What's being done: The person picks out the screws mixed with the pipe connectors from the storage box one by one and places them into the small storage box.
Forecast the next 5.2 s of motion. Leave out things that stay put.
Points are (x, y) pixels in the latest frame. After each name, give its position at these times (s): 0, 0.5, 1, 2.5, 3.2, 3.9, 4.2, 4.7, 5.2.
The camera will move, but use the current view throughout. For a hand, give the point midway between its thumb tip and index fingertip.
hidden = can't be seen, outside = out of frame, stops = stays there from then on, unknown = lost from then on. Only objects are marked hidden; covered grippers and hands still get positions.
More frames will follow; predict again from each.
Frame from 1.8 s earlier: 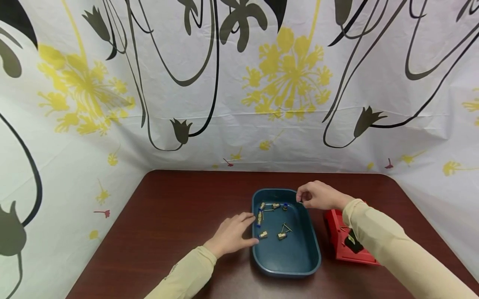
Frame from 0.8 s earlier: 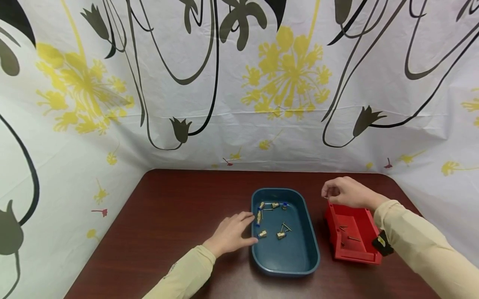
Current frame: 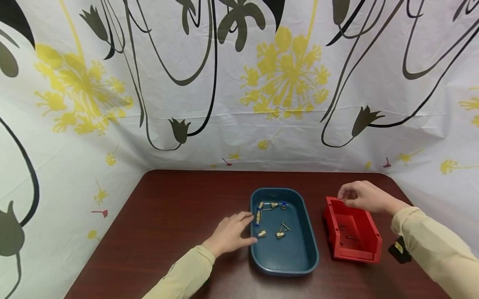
small dark screw: (343, 199) (345, 206) (346, 209) hidden hidden hidden hidden hidden hidden
right hand: (348, 201) (349, 206) (351, 210) (289, 198) (276, 209) (281, 217) (284, 219) (283, 223) (280, 224)

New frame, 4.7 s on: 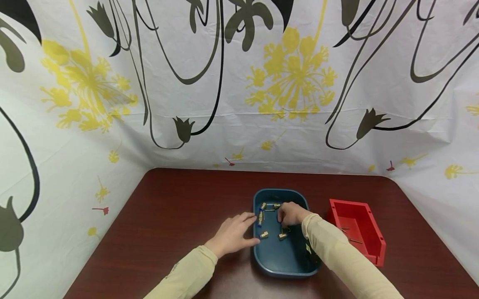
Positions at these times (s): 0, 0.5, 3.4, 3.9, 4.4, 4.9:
thin metal screw: (288, 228) (283, 227) (298, 196) (318, 192) (341, 191) (353, 196)
right hand: (286, 224) (283, 225) (303, 197) (323, 192) (346, 192) (358, 196)

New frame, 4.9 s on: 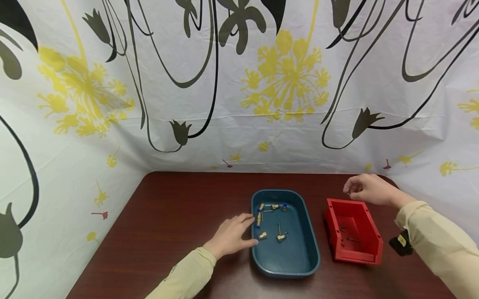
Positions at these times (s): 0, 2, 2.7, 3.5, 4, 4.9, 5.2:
thin metal screw: (279, 228) (279, 228) (279, 228) (279, 228) (279, 228) (267, 228) (267, 228)
right hand: (353, 195) (319, 190) (284, 205) (280, 219) (280, 223) (271, 229) (271, 229)

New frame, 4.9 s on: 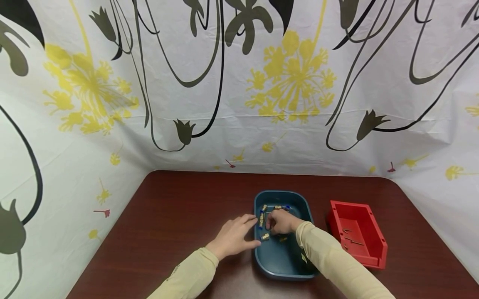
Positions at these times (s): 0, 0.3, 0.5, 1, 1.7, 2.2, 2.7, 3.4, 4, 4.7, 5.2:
thin metal screw: (270, 229) (270, 229) (271, 227) (274, 215) (281, 207) (294, 204) (309, 202) (332, 200) (347, 203) (351, 213) (351, 219)
right hand: (274, 230) (274, 231) (276, 227) (279, 216) (286, 208) (297, 205) (313, 203) (337, 201) (351, 204) (355, 213) (356, 218)

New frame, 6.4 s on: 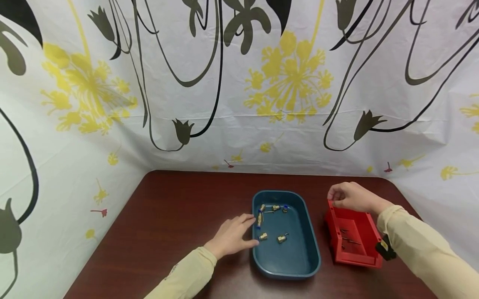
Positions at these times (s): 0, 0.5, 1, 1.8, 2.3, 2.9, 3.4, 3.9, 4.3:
thin metal screw: (286, 235) (286, 235) (286, 235) (286, 235) (286, 235) (280, 233) (276, 231) (274, 228) (272, 220)
right hand: (336, 203) (306, 201) (284, 211) (284, 225) (286, 230) (285, 232) (281, 231) (280, 228) (277, 220)

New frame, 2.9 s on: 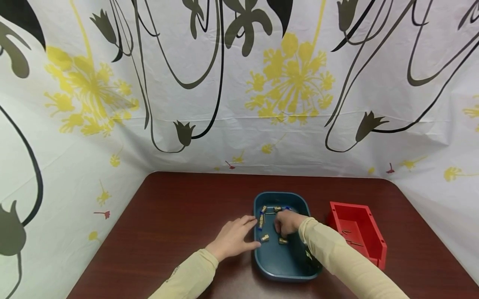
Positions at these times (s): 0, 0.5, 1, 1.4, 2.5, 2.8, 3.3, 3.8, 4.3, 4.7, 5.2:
thin metal screw: (281, 235) (277, 232) (276, 229) (274, 222) (286, 203) (296, 200) (313, 200) (328, 199) (341, 201) (349, 202) hidden
right hand: (287, 234) (283, 232) (282, 229) (279, 222) (290, 203) (301, 201) (318, 201) (333, 200) (347, 201) (355, 202) (356, 205)

